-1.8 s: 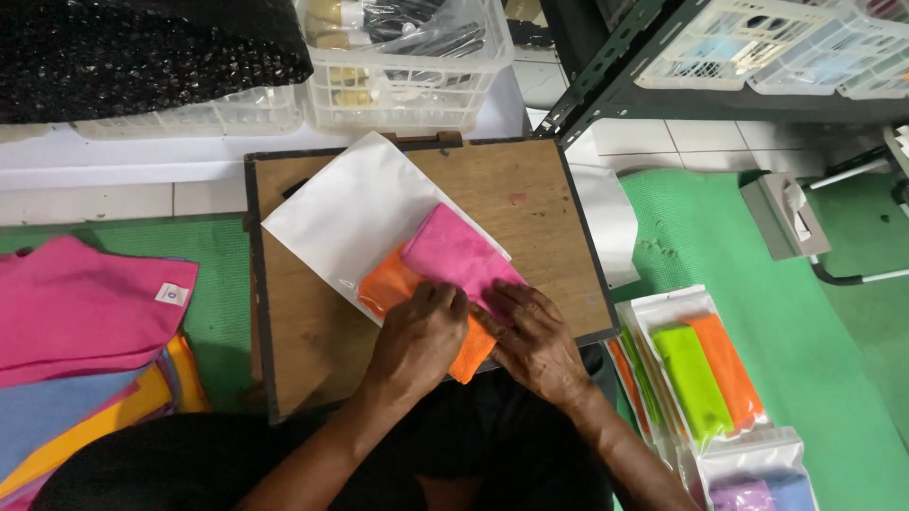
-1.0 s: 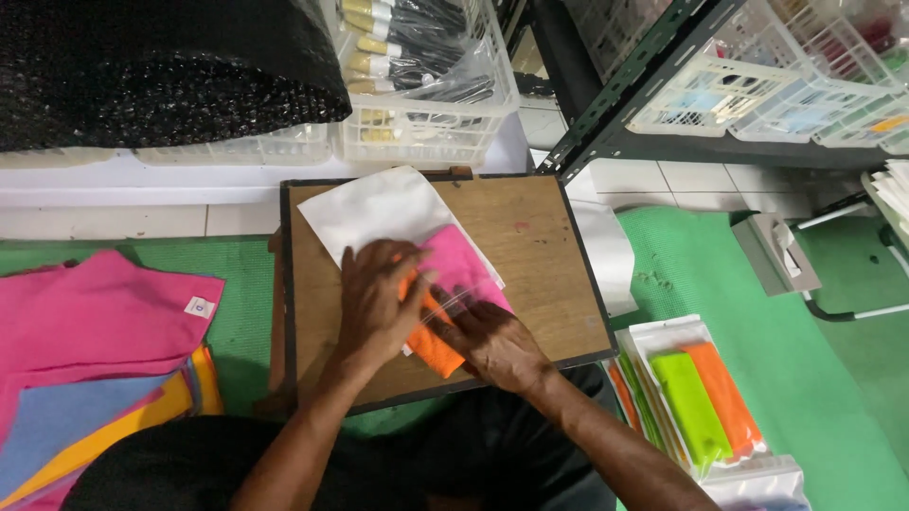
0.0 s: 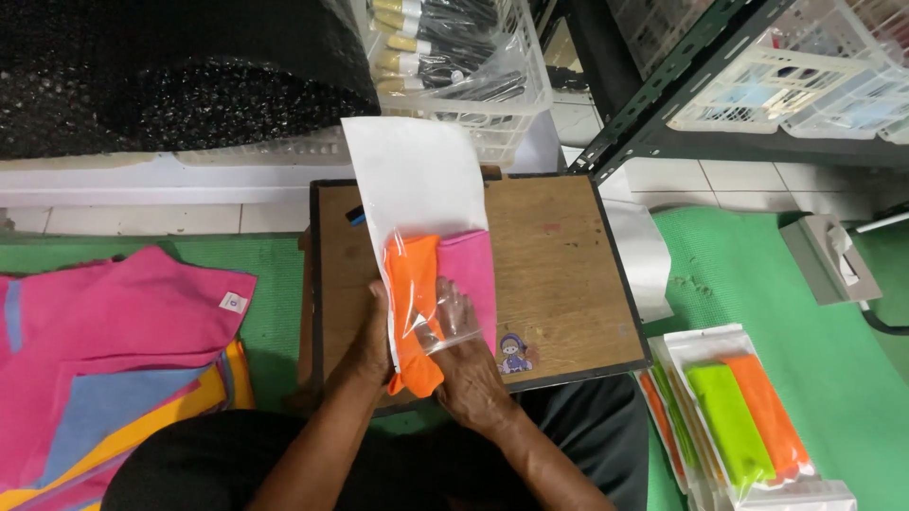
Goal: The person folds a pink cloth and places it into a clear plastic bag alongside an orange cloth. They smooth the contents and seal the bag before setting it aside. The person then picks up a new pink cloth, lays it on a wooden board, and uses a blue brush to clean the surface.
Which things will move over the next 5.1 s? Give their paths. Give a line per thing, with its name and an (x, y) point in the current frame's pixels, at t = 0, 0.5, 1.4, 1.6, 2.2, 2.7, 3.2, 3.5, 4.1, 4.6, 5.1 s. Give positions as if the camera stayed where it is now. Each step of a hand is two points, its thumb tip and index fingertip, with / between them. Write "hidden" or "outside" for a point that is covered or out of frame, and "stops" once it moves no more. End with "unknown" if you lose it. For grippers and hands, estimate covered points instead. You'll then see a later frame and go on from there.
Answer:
clear plastic zip bag with white backing: (423, 244) (451, 237) (422, 282) (423, 280) (424, 282) (426, 276) (422, 277) (428, 283) (431, 277) (426, 281) (427, 286)
folded orange cloth: (413, 312) (428, 272) (386, 289) (389, 291) (390, 298) (397, 288) (386, 284) (403, 290) (398, 288) (393, 292) (408, 283)
folded pink cloth: (469, 287) (487, 257) (455, 259) (455, 259) (457, 260) (464, 254) (458, 255) (465, 260) (464, 252) (461, 257) (461, 261)
left hand: (370, 284)/(448, 291) (414, 284)/(451, 304) (319, 271)/(402, 230) (324, 274)/(404, 252) (334, 280)/(410, 263) (338, 284)/(420, 265) (333, 266)/(399, 240) (344, 285)/(419, 267) (378, 280)/(384, 274) (364, 287)/(365, 282) (389, 267)/(391, 261)
right hand: (429, 355)/(412, 313) (404, 374)/(413, 274) (410, 360)/(405, 290) (400, 363)/(408, 284) (408, 365)/(411, 280) (424, 336)/(433, 266) (433, 347)/(417, 289) (439, 324)/(434, 291) (452, 322)/(446, 275) (454, 319)/(444, 273) (445, 339)/(443, 266)

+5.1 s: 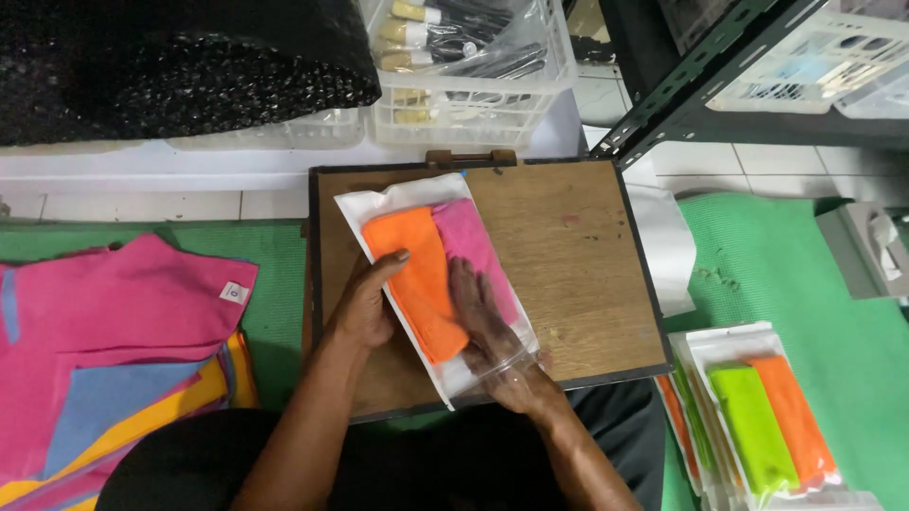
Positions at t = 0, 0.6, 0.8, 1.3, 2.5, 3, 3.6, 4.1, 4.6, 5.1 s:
clear plastic zip bag with white backing: (438, 284) (445, 290) (438, 288) (440, 286) (422, 279) (448, 273) (547, 261) (591, 326) (541, 259) (528, 270)
folded orange cloth: (418, 281) (415, 288) (407, 286) (412, 275) (397, 276) (423, 286) (515, 304) (640, 371) (582, 302) (563, 294)
folded pink cloth: (474, 258) (481, 265) (477, 266) (483, 268) (458, 250) (475, 242) (523, 209) (547, 354) (489, 294) (494, 282)
left hand: (398, 260)/(400, 253) (402, 260)/(407, 256) (403, 260)/(408, 253) (411, 264)/(412, 264) (397, 237)/(377, 228) (388, 247)/(394, 235) (377, 265)/(402, 231) (489, 310)/(450, 215) (501, 332)/(509, 290) (498, 325)/(488, 298)
right hand: (455, 348)/(455, 268) (435, 372)/(438, 266) (418, 354)/(427, 256) (399, 318)/(449, 241) (426, 349)/(433, 277) (525, 349)/(522, 331) (669, 252)/(668, 253) (652, 192)/(636, 228) (642, 290)/(764, 184) (535, 290)/(604, 257)

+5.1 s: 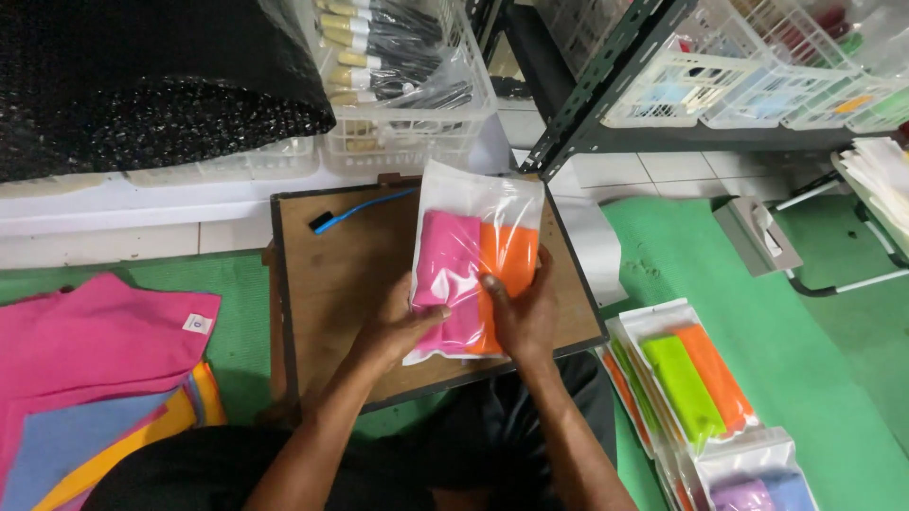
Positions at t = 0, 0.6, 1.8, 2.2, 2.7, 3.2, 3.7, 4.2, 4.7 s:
clear plastic zip bag with white backing: (476, 264) (468, 285) (496, 282) (493, 289) (491, 299) (498, 306) (506, 313) (501, 321) (499, 318)
folded orange cloth: (507, 281) (499, 296) (477, 319) (471, 325) (466, 341) (470, 345) stops
folded pink cloth: (447, 278) (443, 289) (474, 259) (474, 269) (474, 283) (484, 289) (493, 292) stops
left hand: (456, 316)/(444, 295) (436, 299)/(439, 290) (430, 273)/(423, 255) (418, 280)/(422, 277) (417, 282)/(418, 267) (422, 291)/(423, 274) (454, 328)/(430, 271) (447, 313)/(428, 277) (451, 305)/(436, 285)
right hand: (482, 278)/(536, 245) (422, 370)/(444, 310) (574, 261)/(558, 253) (532, 288)/(540, 275) (513, 301)/(514, 284) (506, 312)/(512, 294) (522, 304)/(533, 301) (510, 326)/(529, 321) (508, 322)/(522, 313)

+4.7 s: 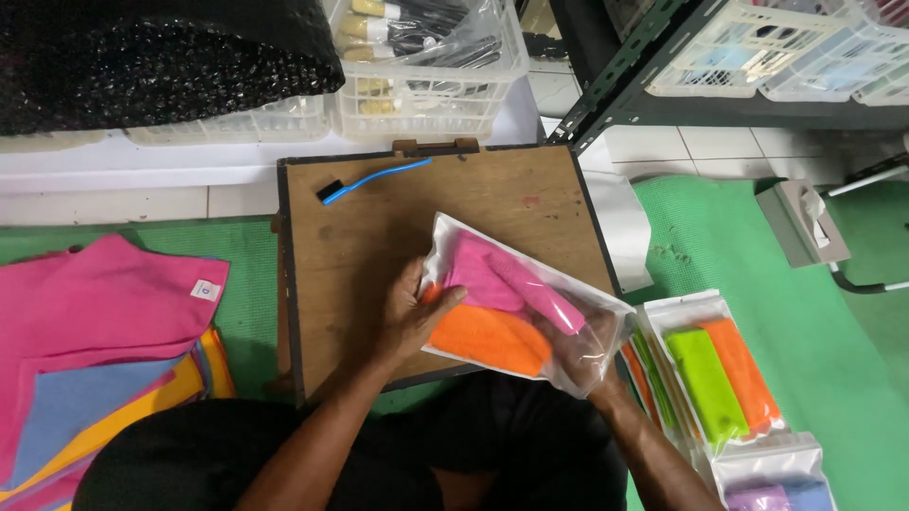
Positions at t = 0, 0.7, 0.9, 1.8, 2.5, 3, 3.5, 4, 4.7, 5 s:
clear plastic zip bag with white backing: (520, 305) (512, 329) (508, 323) (514, 328) (515, 264) (481, 290) (456, 296) (485, 282) (507, 345) (503, 396)
folded orange cloth: (489, 336) (484, 366) (479, 361) (488, 363) (522, 322) (520, 337) (483, 316) (514, 314) (547, 358) (551, 429)
folded pink cloth: (508, 281) (507, 306) (502, 303) (497, 304) (465, 267) (439, 317) (431, 312) (451, 305) (467, 375) (465, 442)
left hand: (469, 288)/(454, 266) (468, 337)/(473, 288) (473, 311)/(471, 286) (481, 339)/(468, 274) (443, 307)/(434, 258) (464, 309)/(446, 271) (432, 274)/(402, 255) (468, 286)/(453, 235) (435, 349)/(412, 315) (441, 362)/(415, 367)
right hand: (529, 311)/(544, 301) (557, 309)/(556, 333) (560, 307)/(559, 313) (547, 325)/(540, 323) (643, 298)/(641, 298) (581, 235)/(572, 249) (446, 318)/(474, 261) (541, 286)/(574, 251) (603, 335)/(604, 345) (580, 392)/(564, 375)

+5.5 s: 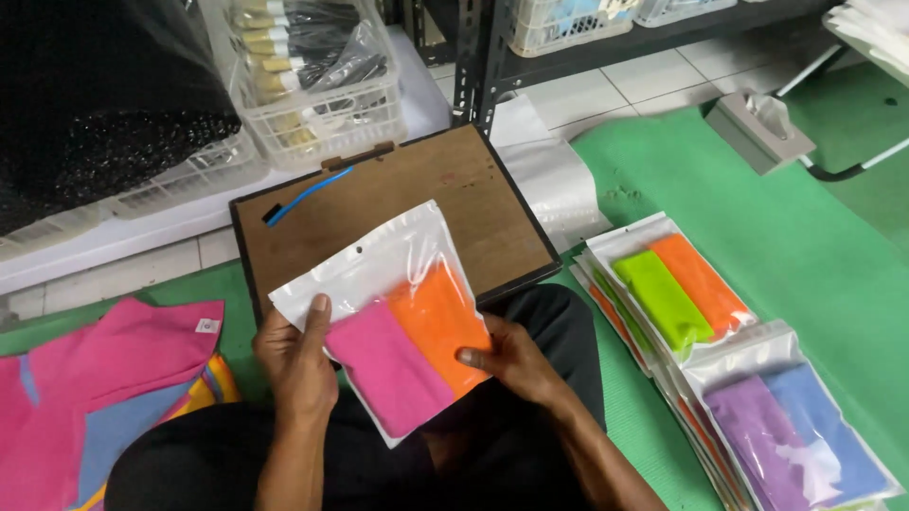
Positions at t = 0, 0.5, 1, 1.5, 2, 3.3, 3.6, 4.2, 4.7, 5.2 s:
clear plastic zip bag with white backing: (391, 319) (362, 270) (332, 260) (333, 264) (327, 261) (334, 275) (331, 276) (329, 271) (339, 277) (355, 272)
folded orange cloth: (442, 326) (402, 295) (366, 281) (362, 289) (354, 289) (364, 300) (359, 300) (356, 298) (359, 303) (381, 294)
folded pink cloth: (386, 365) (328, 300) (302, 289) (307, 299) (307, 299) (321, 305) (318, 304) (318, 298) (321, 305) (338, 300)
left hand: (320, 304)/(312, 286) (315, 240)/(306, 225) (291, 237)/(280, 227) (299, 242)/(297, 237) (302, 238)/(305, 234) (326, 242)/(333, 251) (321, 242)/(324, 237) (318, 237)/(323, 248) (334, 242)/(337, 250) (336, 246)/(336, 255)
right hand: (460, 355)/(451, 328) (473, 242)/(478, 226) (439, 225)/(439, 219) (415, 223)/(424, 226) (384, 223)/(382, 225) (341, 229)/(345, 230) (337, 228)/(334, 230) (330, 220)/(331, 218) (316, 220)/(312, 220) (366, 222)/(374, 214)

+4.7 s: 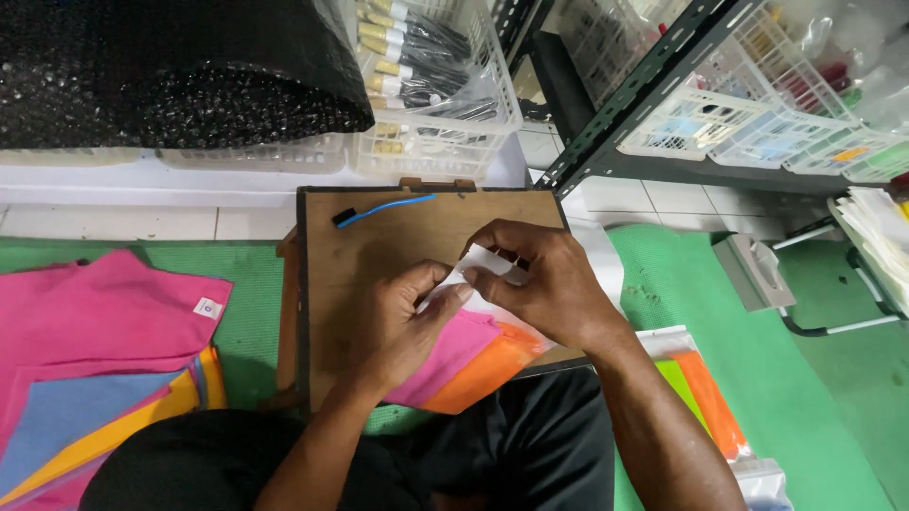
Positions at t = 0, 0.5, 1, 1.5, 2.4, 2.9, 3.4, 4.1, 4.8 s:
clear plastic zip bag with white backing: (469, 332) (485, 331) (542, 359) (674, 378) (674, 390) (674, 391) hidden hidden hidden
folded orange cloth: (486, 368) (507, 364) (573, 386) (701, 416) (709, 392) (700, 387) hidden hidden hidden
folded pink cloth: (440, 356) (459, 356) (518, 375) (652, 392) (673, 408) (661, 409) hidden hidden hidden
pink cloth with white label: (114, 318) (114, 318) (114, 318) (114, 318) (114, 318) (114, 318) (114, 318) (75, 359) outside
left hand: (464, 289)/(462, 298) (471, 297)/(463, 305) (493, 315)/(453, 342) (632, 320)/(600, 321) (657, 348)/(644, 332) (635, 367)/(593, 337) (512, 346)/(518, 327) (108, 423)/(36, 406) (64, 410)/outside
right hand: (474, 269)/(469, 267) (515, 285)/(522, 278) (615, 332)/(608, 326) (780, 390)/(767, 375) (728, 411)/(731, 398) (667, 416)/(689, 378) (568, 315)/(555, 327) (143, 367)/(125, 349) outside

